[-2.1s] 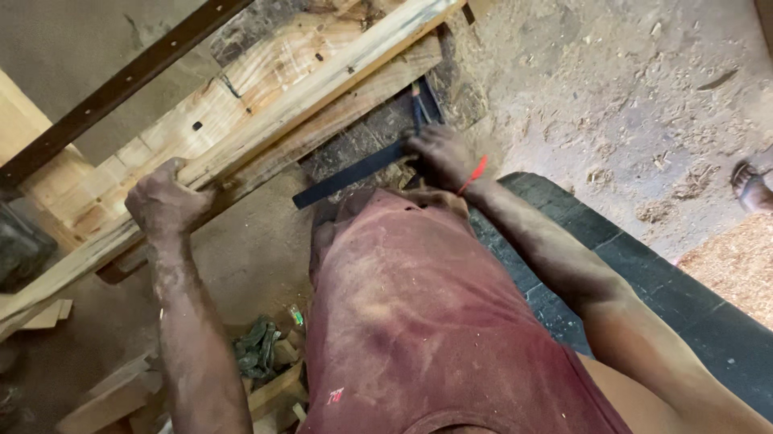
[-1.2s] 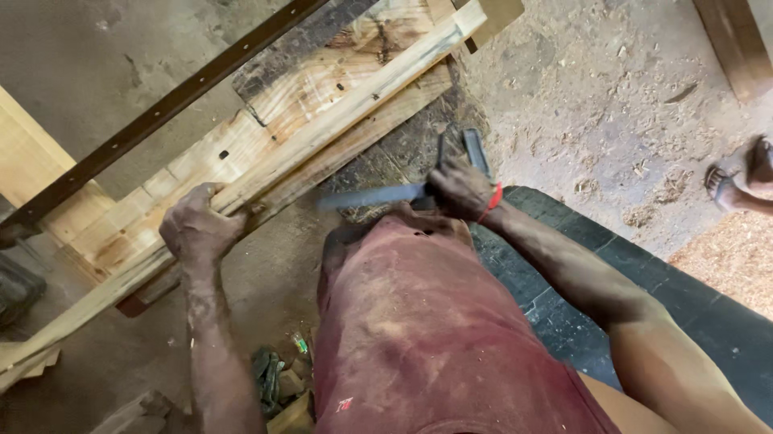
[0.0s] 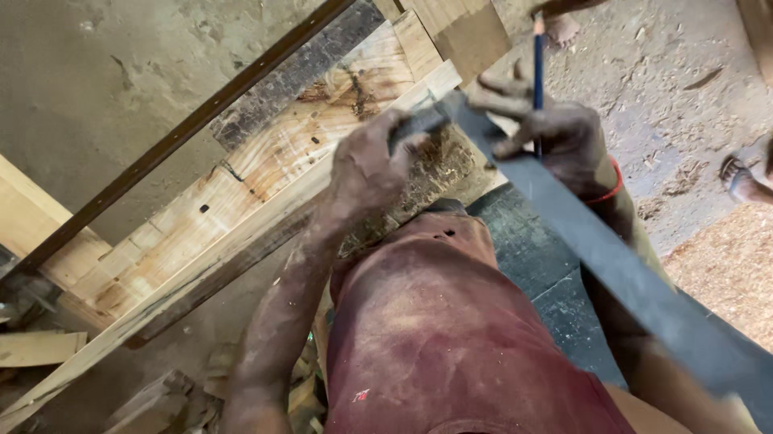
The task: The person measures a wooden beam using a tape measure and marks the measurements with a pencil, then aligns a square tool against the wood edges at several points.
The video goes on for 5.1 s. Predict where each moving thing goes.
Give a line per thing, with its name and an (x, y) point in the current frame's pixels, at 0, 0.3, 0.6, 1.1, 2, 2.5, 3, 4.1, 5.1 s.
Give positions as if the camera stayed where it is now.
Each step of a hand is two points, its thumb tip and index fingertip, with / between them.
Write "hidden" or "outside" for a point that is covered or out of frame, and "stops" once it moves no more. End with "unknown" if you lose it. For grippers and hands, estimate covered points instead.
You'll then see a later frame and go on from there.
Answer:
black metal try square: (543, 193) (467, 104) (453, 105) (445, 76) (445, 65) (446, 62) (446, 65) (443, 66) (445, 75)
blue pencil: (537, 84) (542, 116) (547, 137) (550, 71) (491, 95) stops
left hand: (403, 140)/(409, 121) (383, 101)/(370, 68) (390, 104)/(374, 74) (400, 96)/(379, 71) (397, 99)/(383, 61) stops
right hand: (500, 175)/(504, 157) (502, 148)/(503, 121) (517, 145)/(519, 139) (570, 68)/(523, 67) (489, 100)/(474, 76) (484, 98)/(470, 76) (482, 106)/(470, 78) (485, 99)/(469, 77) (487, 98)/(469, 71)

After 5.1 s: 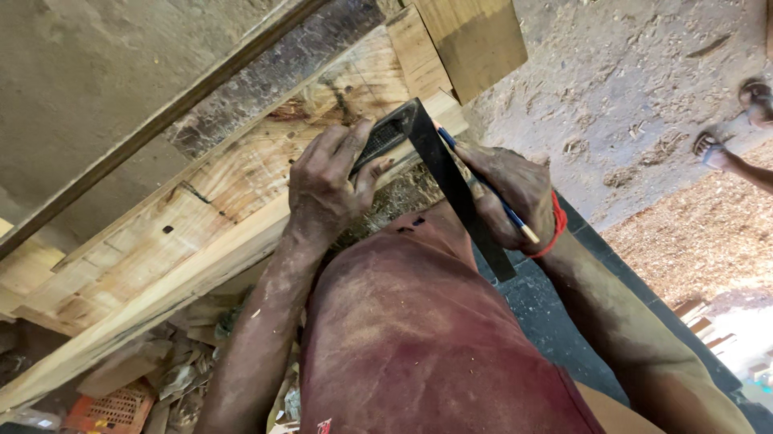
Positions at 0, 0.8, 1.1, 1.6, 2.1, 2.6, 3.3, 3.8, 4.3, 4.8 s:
black metal try square: (440, 162) (445, 163) (442, 162) (416, 195) (328, 299) (256, 329) (230, 298) (204, 295) (120, 319) (135, 327)
blue pencil: (486, 183) (528, 217) (497, 213) (471, 246) (405, 325) (330, 367) (284, 350) (252, 347) (215, 341) (217, 350)
left hand: (382, 159)/(369, 118) (376, 158)/(369, 118) (376, 155)/(367, 118) (352, 197)/(323, 166) (253, 298)/(202, 275) (69, 429)/(49, 414) (44, 379)/(28, 365) (18, 372)/(4, 344) (49, 356)/outside (46, 353)/(22, 324)
right hand: (484, 186)/(467, 152) (520, 212)/(500, 180) (476, 207)/(478, 192) (436, 250)/(454, 232) (379, 338)/(385, 301) (307, 380)/(307, 341) (259, 349)/(266, 318) (231, 347)/(239, 320) (197, 352)/(203, 327) (199, 356)/(207, 343)

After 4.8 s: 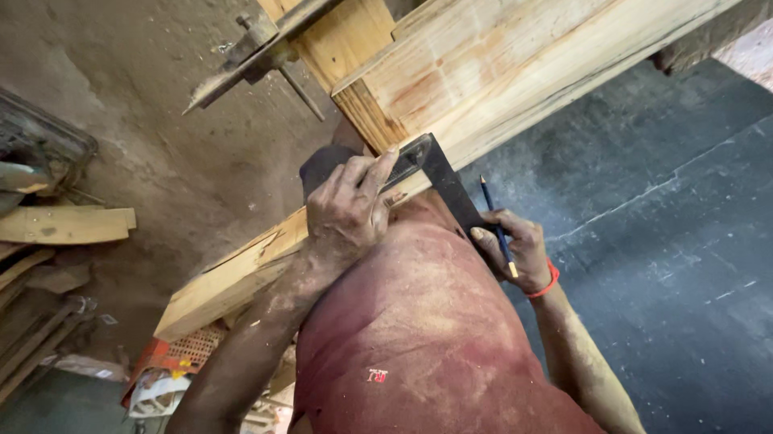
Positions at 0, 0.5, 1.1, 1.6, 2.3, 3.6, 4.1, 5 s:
black metal try square: (447, 183) (445, 193) (440, 183) (440, 184) (439, 186) (439, 188) (440, 195) (417, 184)
blue pencil: (498, 227) (522, 224) (481, 226) (479, 225) (486, 225) (493, 238) (496, 251) (462, 216)
left hand: (381, 194)/(392, 148) (386, 197)/(387, 156) (383, 197)/(390, 148) (389, 197)/(390, 149) (383, 198)/(388, 152) (380, 196)/(385, 151) (371, 198)/(380, 153) (363, 205)/(359, 162)
right hand: (476, 232)/(479, 221) (522, 246)/(496, 207) (475, 228)/(465, 190) (474, 226)/(464, 189) (482, 227)/(465, 190) (483, 234)/(465, 199) (489, 248)/(479, 216) (440, 218)/(447, 205)

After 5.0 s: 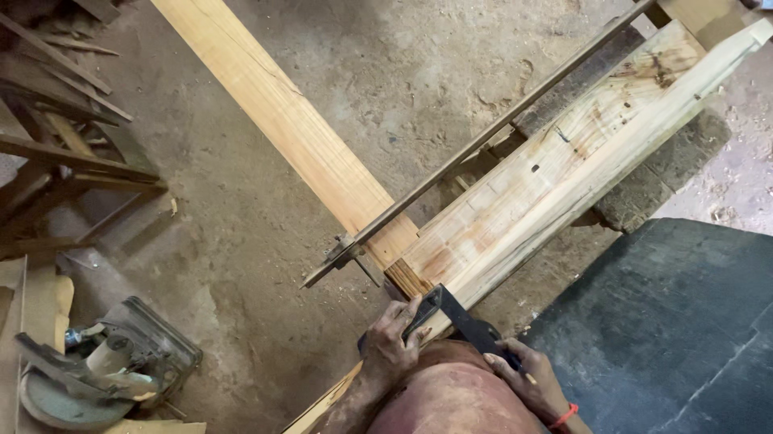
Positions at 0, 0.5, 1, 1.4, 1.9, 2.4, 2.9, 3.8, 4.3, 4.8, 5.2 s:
black metal try square: (464, 321) (470, 330) (487, 337) (500, 350) (538, 330) outside outside (735, 194) stops
blue pencil: (511, 358) (523, 367) (529, 364) (541, 369) (580, 357) outside (767, 152) outside outside outside (664, 235)
blue and white tape measure: hidden hidden hidden hidden hidden hidden hidden outside (710, 36) outside (652, 266)
left hand: (421, 330)/(418, 294) (420, 335)/(417, 296) (435, 339)/(428, 302) (441, 345)/(431, 309) (456, 341)/(446, 299) (474, 324)/(454, 288) (488, 303)/(460, 262) (509, 311)/(480, 268) (525, 318)/(494, 270) (534, 304)/(490, 260) (685, 309)/(643, 242)
right hand: (490, 358)/(495, 348) (488, 368)/(496, 356) (497, 376)/(509, 348) (510, 380)/(524, 351) (557, 362)/(568, 337) (743, 209)/(762, 197) (730, 159)/(753, 141) outside/(770, 55) unknown

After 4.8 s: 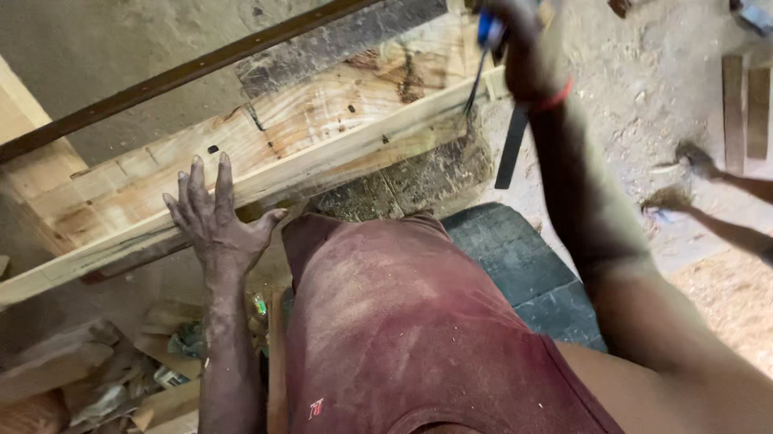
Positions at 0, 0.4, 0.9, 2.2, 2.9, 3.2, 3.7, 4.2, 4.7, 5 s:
blue pencil: (500, 43) (385, 152) (368, 186) (489, 57) (447, 38) (444, 45) (443, 51) (439, 54) (446, 56) (450, 57)
blue and white tape measure: (488, 27) (351, 180) (323, 215) (171, 229) (174, 214) (178, 213) (182, 213) (186, 215) (199, 208) (195, 207)
left hand: (288, 212)/(226, 158) (377, 225)/(340, 152) (322, 232)/(322, 187) (176, 218)/(182, 208) (201, 204)/(188, 199) (207, 206)/(193, 201) (211, 204)/(196, 202) (214, 206)/(200, 204) (216, 204)/(201, 195) (209, 204)/(201, 199)
right hand: outside (356, 150)/(354, 153) (342, 196)/(340, 191) (456, 61)/(456, 66) (455, 62)/(441, 64) (451, 73)/(439, 71) (451, 70)/(438, 73) (441, 77)/(438, 79) (439, 82)/(440, 84) (450, 86)/(444, 88)

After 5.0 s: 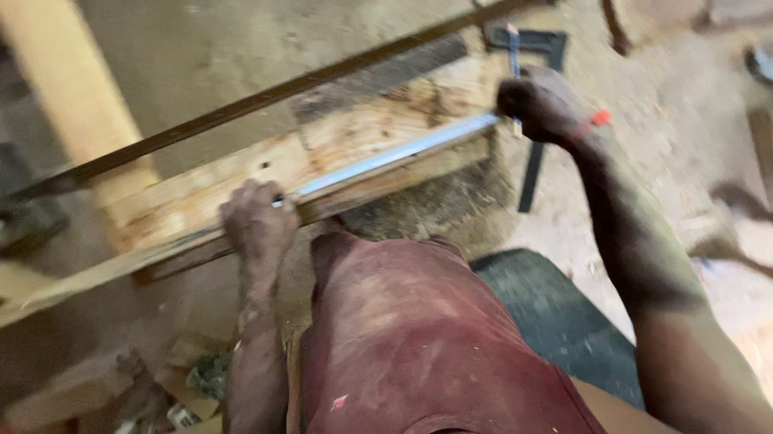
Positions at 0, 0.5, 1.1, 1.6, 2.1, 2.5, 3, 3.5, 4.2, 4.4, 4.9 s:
blue pencil: (515, 80) (539, 83) (419, 161) (412, 147) (414, 150) (421, 150) (420, 151) (422, 150) stops
blue and white tape measure: (278, 200) (273, 202) (276, 200) (271, 202) (265, 202) (269, 203) (268, 203) (269, 197) (270, 190) stops
left hand: (286, 201)/(280, 196) (287, 201)/(274, 196) (288, 199)/(270, 196) (277, 203)/(263, 196) (264, 208)/(257, 200) (271, 208)/(261, 201) (268, 208)/(259, 199) (277, 200)/(264, 197) (286, 196)/(268, 193) (276, 196)/(269, 191) (272, 195)/(262, 193)
right hand: (512, 106)/(506, 107) (521, 88)/(520, 86) (410, 178)/(401, 150) (410, 173)/(398, 151) (405, 167)/(399, 146) (409, 170)/(406, 146) (406, 171)/(406, 145) (410, 176)/(408, 143) (406, 169)/(407, 145) stops

